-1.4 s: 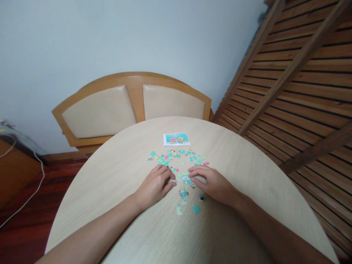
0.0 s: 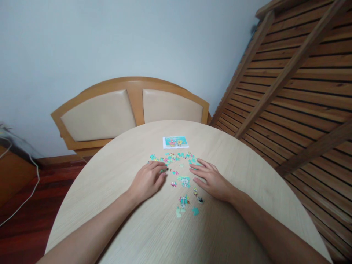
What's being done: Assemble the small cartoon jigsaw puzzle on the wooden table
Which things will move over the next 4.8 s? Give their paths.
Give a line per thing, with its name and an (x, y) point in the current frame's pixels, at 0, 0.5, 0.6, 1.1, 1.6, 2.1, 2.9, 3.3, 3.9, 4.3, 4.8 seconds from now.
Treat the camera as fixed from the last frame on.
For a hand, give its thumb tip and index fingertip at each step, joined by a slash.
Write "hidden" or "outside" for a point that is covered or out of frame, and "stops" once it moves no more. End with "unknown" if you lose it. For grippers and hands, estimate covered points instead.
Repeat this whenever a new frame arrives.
teal and orange puzzle piece: (150, 162) (150, 162) (150, 162) hidden hidden hidden (151, 162) (151, 161) (163, 174) (173, 195) (173, 195)
left hand: (165, 174)/(169, 170) (172, 181)/(173, 168) (172, 182)/(174, 169) (155, 167)/(157, 166) (148, 164)/(153, 156) (150, 166)/(157, 155) (148, 163)/(148, 163) (148, 162)/(151, 162) (160, 172)/(165, 173) (168, 187)/(171, 189) (151, 174)/(154, 176)
right hand: (194, 179)/(189, 171) (194, 178)/(188, 171) (194, 178)/(188, 171) (195, 177)/(190, 171) (196, 177)/(190, 171) (196, 177)/(190, 171) (196, 177)/(191, 171) (196, 177)/(191, 171) (193, 180)/(187, 174) (192, 182)/(186, 178) (193, 182)/(187, 177)

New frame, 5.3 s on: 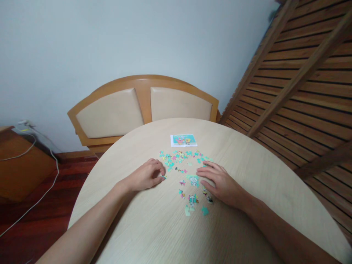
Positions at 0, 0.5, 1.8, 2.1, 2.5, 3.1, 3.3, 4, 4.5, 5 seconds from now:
teal and orange puzzle piece: (181, 193) (183, 195) (186, 192) (189, 188) (191, 185) (192, 185) (192, 186) (193, 187) stops
left hand: (164, 178)/(164, 177) (181, 191)/(178, 175) (187, 197)/(187, 191) (190, 193)/(191, 189) (190, 191)/(190, 187) (190, 190)/(191, 188) (190, 191)/(191, 188) (192, 191)/(193, 191) (192, 191)/(192, 192) (192, 191)/(196, 188)
right hand: (202, 181)/(195, 176) (194, 197)/(191, 194) (189, 195)/(189, 192) (192, 192)/(192, 188) (196, 187)/(193, 182) (196, 186)/(193, 184) (196, 187)/(194, 187) (197, 187)/(197, 191) (199, 189)/(196, 192) (201, 189)/(194, 185)

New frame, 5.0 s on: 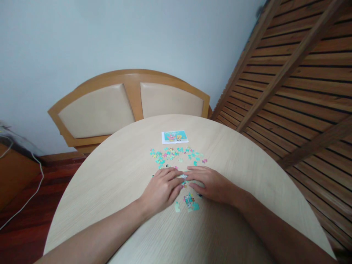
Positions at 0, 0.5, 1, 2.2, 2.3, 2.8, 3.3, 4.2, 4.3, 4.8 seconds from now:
multicolored joined puzzle section: (189, 199) (189, 200) (189, 198) (188, 194) stops
left hand: (182, 187)/(186, 183) (176, 193)/(185, 186) (177, 193)/(185, 188) (177, 193)/(187, 189) (177, 193)/(187, 189) (177, 196)/(186, 192) (179, 198)/(186, 193) (183, 206)/(191, 194) stops
right hand: (191, 184)/(185, 181) (192, 213)/(188, 198) (191, 212)/(188, 194) (187, 208)/(187, 190) (188, 208)/(187, 190) (189, 206)/(188, 191) (194, 199)/(193, 189) (197, 188)/(196, 184) stops

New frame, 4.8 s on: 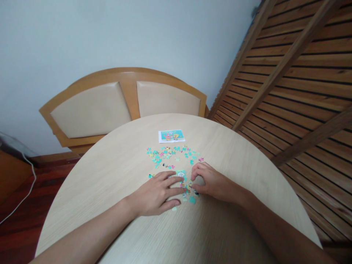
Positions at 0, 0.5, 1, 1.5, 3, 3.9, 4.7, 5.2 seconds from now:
black and green puzzle piece: (196, 194) (196, 194) (196, 194) (196, 194) (194, 189) (189, 191) (187, 193) (187, 193)
right hand: (192, 186)/(193, 183) (192, 185)/(191, 181) (192, 183)/(191, 179) (200, 190)/(199, 186) (198, 192)/(195, 187) (192, 194)/(191, 189) (193, 208)/(195, 197) (196, 197)/(196, 195)

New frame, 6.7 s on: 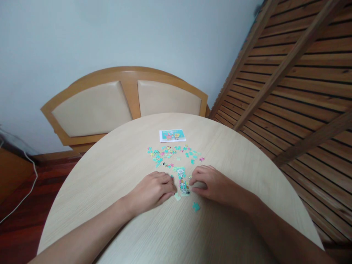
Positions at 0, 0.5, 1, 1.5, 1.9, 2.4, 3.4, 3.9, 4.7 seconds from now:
pale green puzzle piece: (178, 197) (178, 197) (176, 203) (179, 205) (180, 197) (177, 198) stops
left hand: (175, 193)/(175, 194) (179, 200)/(178, 197) (177, 204)/(176, 203) (178, 202)/(178, 204) (181, 196)/(178, 197) (176, 191)/(176, 195) (176, 203)/(181, 206) (169, 189)/(176, 185) (172, 199)/(186, 187)
right hand: (193, 189)/(191, 188) (195, 192)/(193, 190) (194, 191)/(194, 190) (183, 209)/(185, 204) (183, 204)/(186, 202) (192, 182)/(189, 178) (195, 182)/(197, 178) (196, 185)/(198, 179) (190, 186)/(192, 180)

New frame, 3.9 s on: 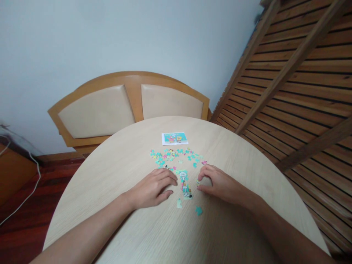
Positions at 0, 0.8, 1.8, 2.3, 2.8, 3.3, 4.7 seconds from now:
yellow patterned puzzle piece: (198, 183) (193, 185) (193, 185) (192, 184) (192, 183) (192, 181) (190, 178)
left hand: (172, 192)/(178, 188) (174, 202)/(188, 191) (175, 203)/(188, 194) (175, 202)/(188, 195) (175, 202)/(188, 194) (177, 204)/(189, 189) (176, 204)/(189, 189)
right hand: (198, 189)/(200, 183) (192, 190)/(194, 183) (194, 187)/(195, 183) (194, 185)/(195, 183) (195, 184)/(194, 181) (194, 182)/(194, 180) (192, 180)/(191, 176)

